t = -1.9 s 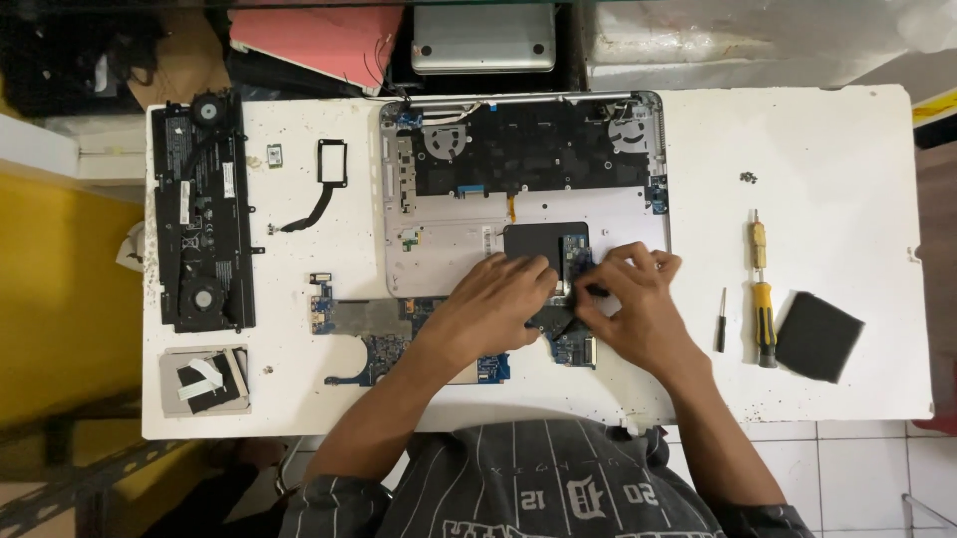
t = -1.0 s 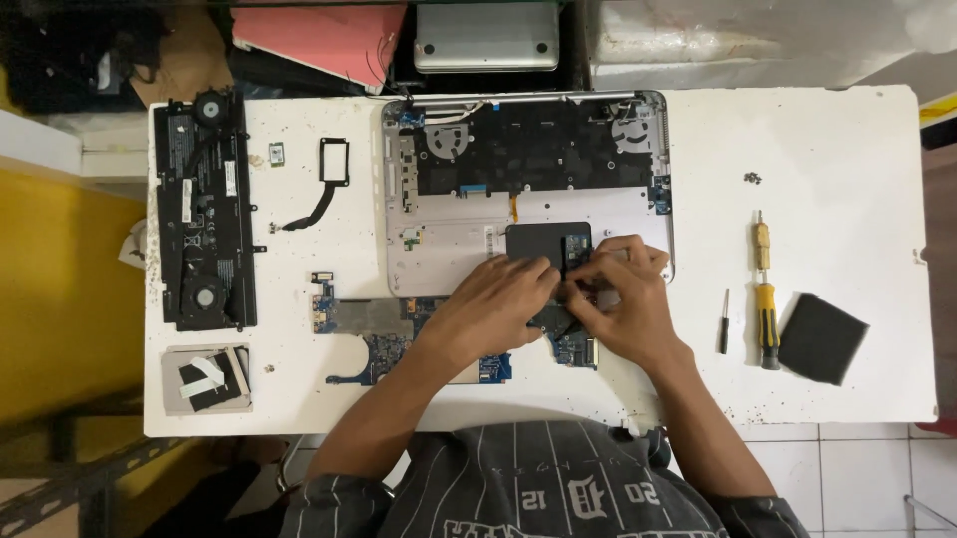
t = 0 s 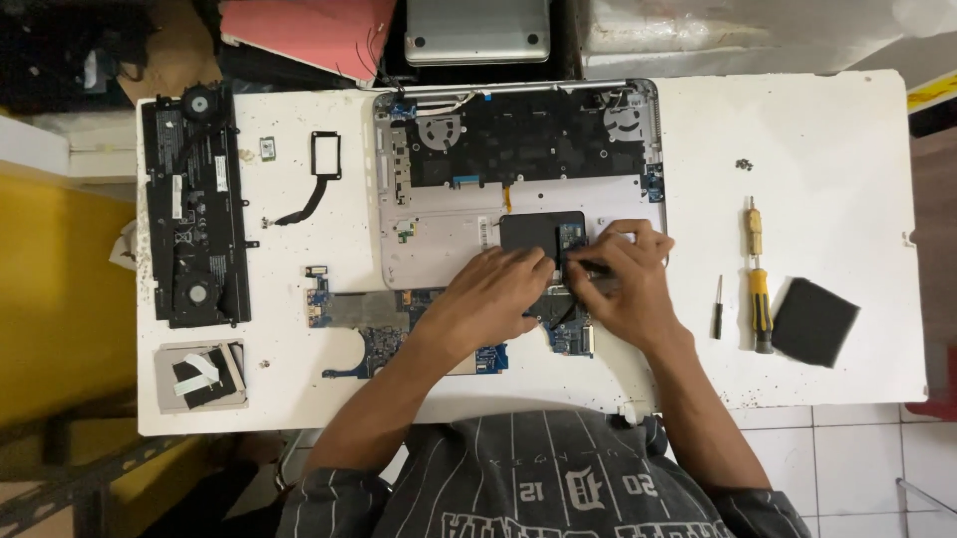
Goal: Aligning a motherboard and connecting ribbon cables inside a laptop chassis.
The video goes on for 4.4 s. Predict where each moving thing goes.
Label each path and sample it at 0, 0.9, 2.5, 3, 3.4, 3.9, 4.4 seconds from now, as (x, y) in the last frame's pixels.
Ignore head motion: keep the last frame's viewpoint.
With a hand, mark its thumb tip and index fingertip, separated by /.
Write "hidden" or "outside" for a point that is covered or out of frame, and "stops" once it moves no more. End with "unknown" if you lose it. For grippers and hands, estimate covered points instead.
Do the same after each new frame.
small black brush: (577, 263) hidden hidden (584, 292) (598, 281) (607, 271) (580, 258)
left hand: (530, 319)/(538, 289) (529, 327)/(537, 282) (532, 314)/(541, 270) (529, 315)/(538, 279) (530, 319)/(537, 280) stops

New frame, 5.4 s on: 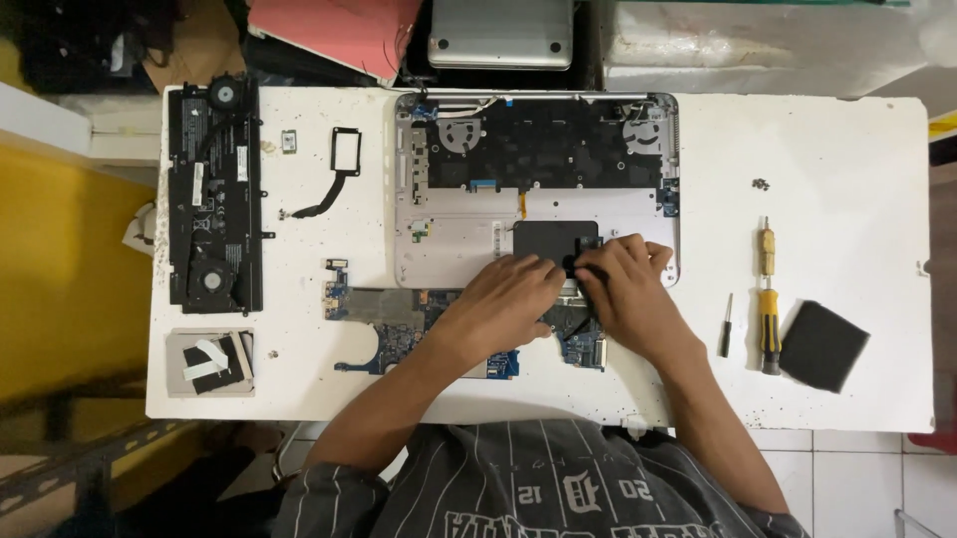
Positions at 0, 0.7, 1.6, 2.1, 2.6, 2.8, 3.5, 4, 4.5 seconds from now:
small black brush: (580, 266) (599, 256) (584, 260) (617, 247) (616, 258) (583, 260) (617, 247) (602, 247) (589, 246)
right hand: (578, 273)/(579, 270) (597, 259)/(596, 259) (580, 260)/(583, 263) (618, 249)/(618, 245) (615, 261)/(621, 253) (580, 266)/(579, 259) (616, 251)/(616, 243) (602, 252)/(598, 248) (595, 249)/(586, 247)

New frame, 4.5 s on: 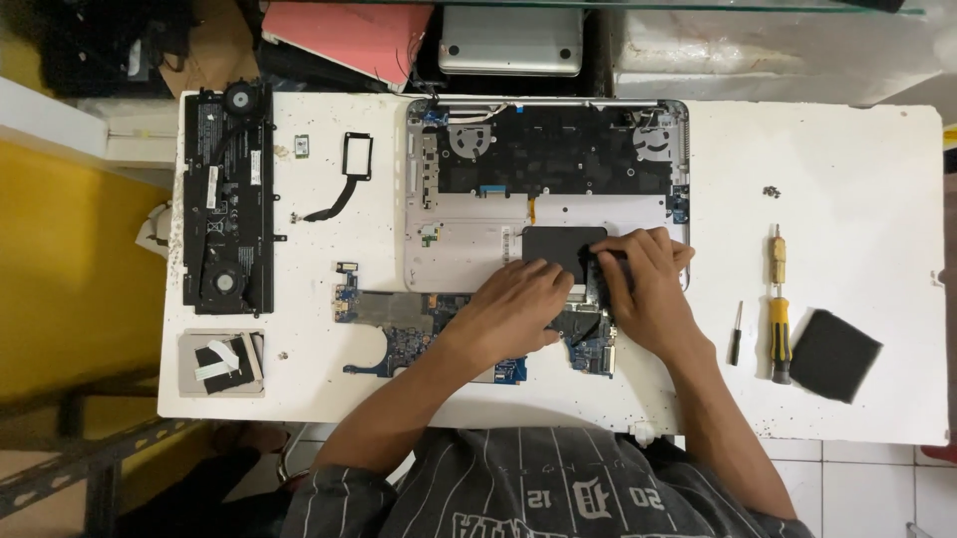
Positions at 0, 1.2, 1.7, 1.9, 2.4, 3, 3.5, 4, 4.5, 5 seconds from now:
small black brush: (598, 253) (637, 249) (597, 262) (627, 252) (603, 264) (623, 267) (585, 285) (615, 275) (629, 273) (595, 292)
right hand: (603, 255)/(595, 254) (642, 248)/(636, 248) (598, 263)/(593, 261) (628, 252)/(632, 257) (604, 269)/(606, 272) (624, 272)/(628, 278) (582, 290)/(589, 291) (612, 277)/(621, 285) (629, 271)/(639, 282) (596, 294)/(599, 294)

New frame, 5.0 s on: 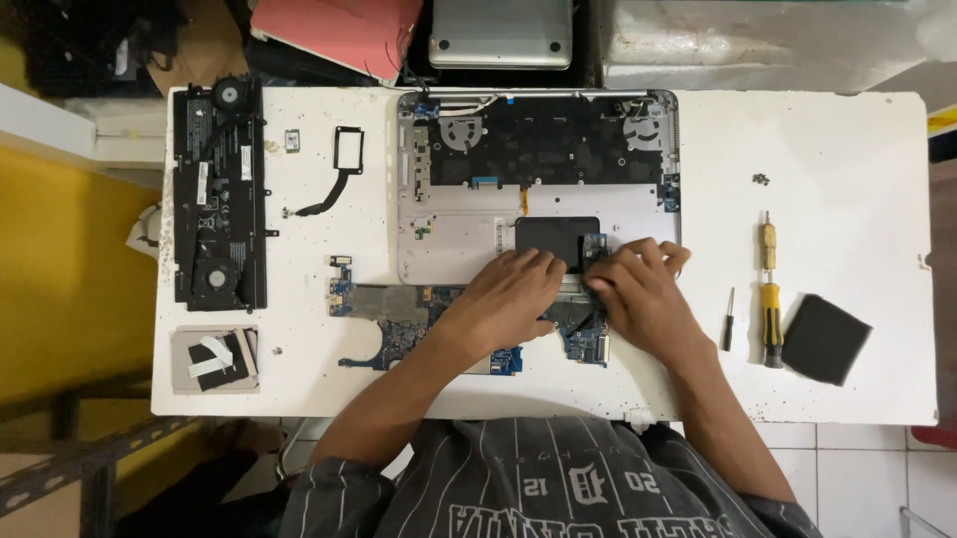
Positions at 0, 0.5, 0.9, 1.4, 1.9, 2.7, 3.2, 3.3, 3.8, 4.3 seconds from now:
small black brush: (588, 278) (577, 281) (582, 277) (601, 274) (608, 277) (588, 281) (600, 275) (604, 274) (596, 275) (592, 271)
right hand: (589, 280)/(592, 280) (572, 283)/(583, 288) (579, 277)/(583, 280) (599, 279)/(610, 287) (603, 282)/(615, 293) (581, 286)/(594, 294) (593, 277)/(606, 280) (596, 278)/(607, 281) (593, 278)/(599, 278) (586, 276)/(597, 279)

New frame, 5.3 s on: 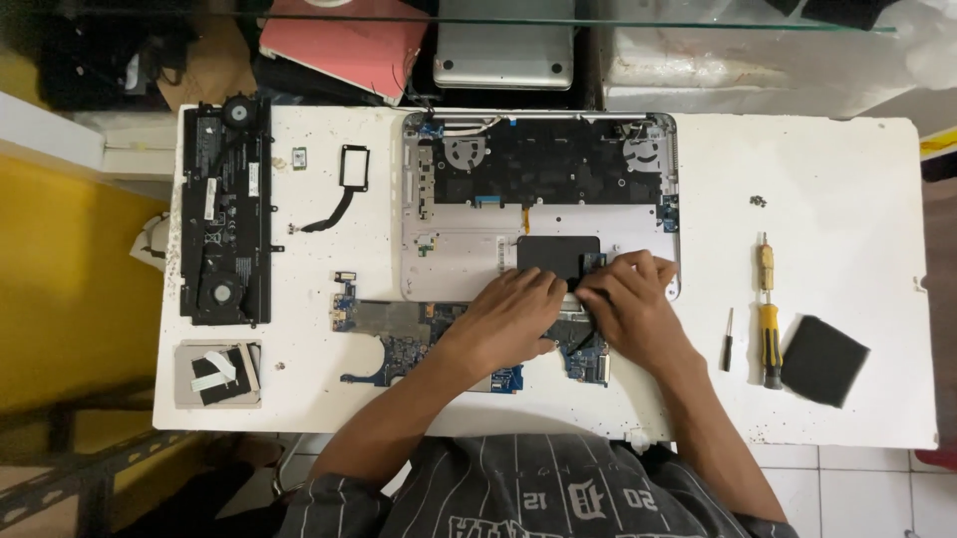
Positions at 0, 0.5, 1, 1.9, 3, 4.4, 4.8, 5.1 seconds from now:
small black brush: (580, 288) (573, 286) (577, 285) (581, 274) (612, 252) (575, 283) (577, 290) (608, 281)
right hand: (574, 290)/(578, 293) (568, 290)/(573, 290) (571, 288)/(572, 287) (578, 275)/(584, 276) (607, 253)/(604, 254) (570, 290)/(572, 289) (576, 292)/(579, 292) (606, 284)/(607, 284)

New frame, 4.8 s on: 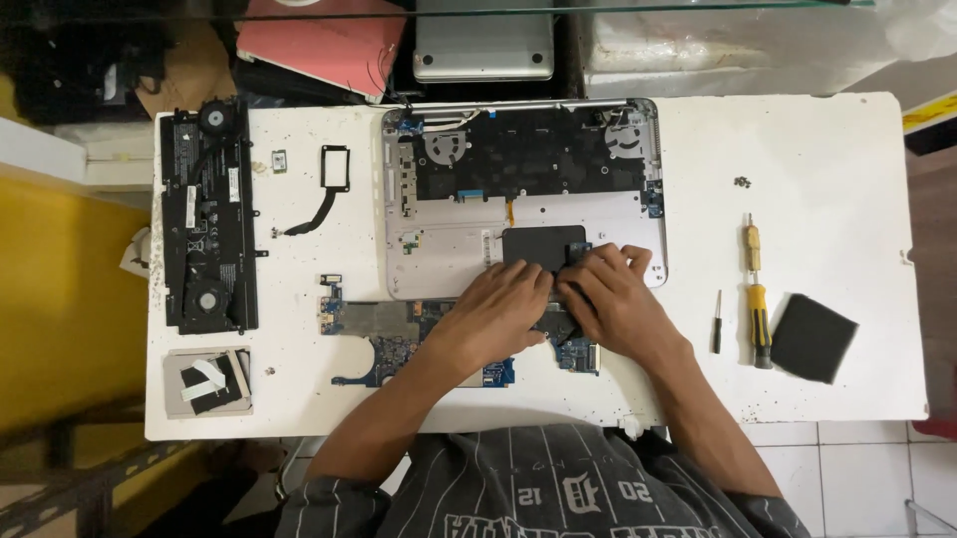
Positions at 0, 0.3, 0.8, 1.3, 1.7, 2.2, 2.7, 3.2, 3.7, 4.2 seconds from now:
small black brush: (562, 282) (592, 271) (578, 281) (572, 299) (574, 263) (577, 286) (577, 264) (593, 285) (601, 297) (594, 262)
right hand: (561, 284)/(564, 284) (591, 274)/(592, 274) (573, 287)/(571, 279) (560, 308)/(561, 300) (573, 273)/(574, 261) (568, 299)/(559, 288) (573, 278)/(569, 269) (580, 302)/(567, 293) (593, 313)/(576, 303) (596, 270)/(587, 259)

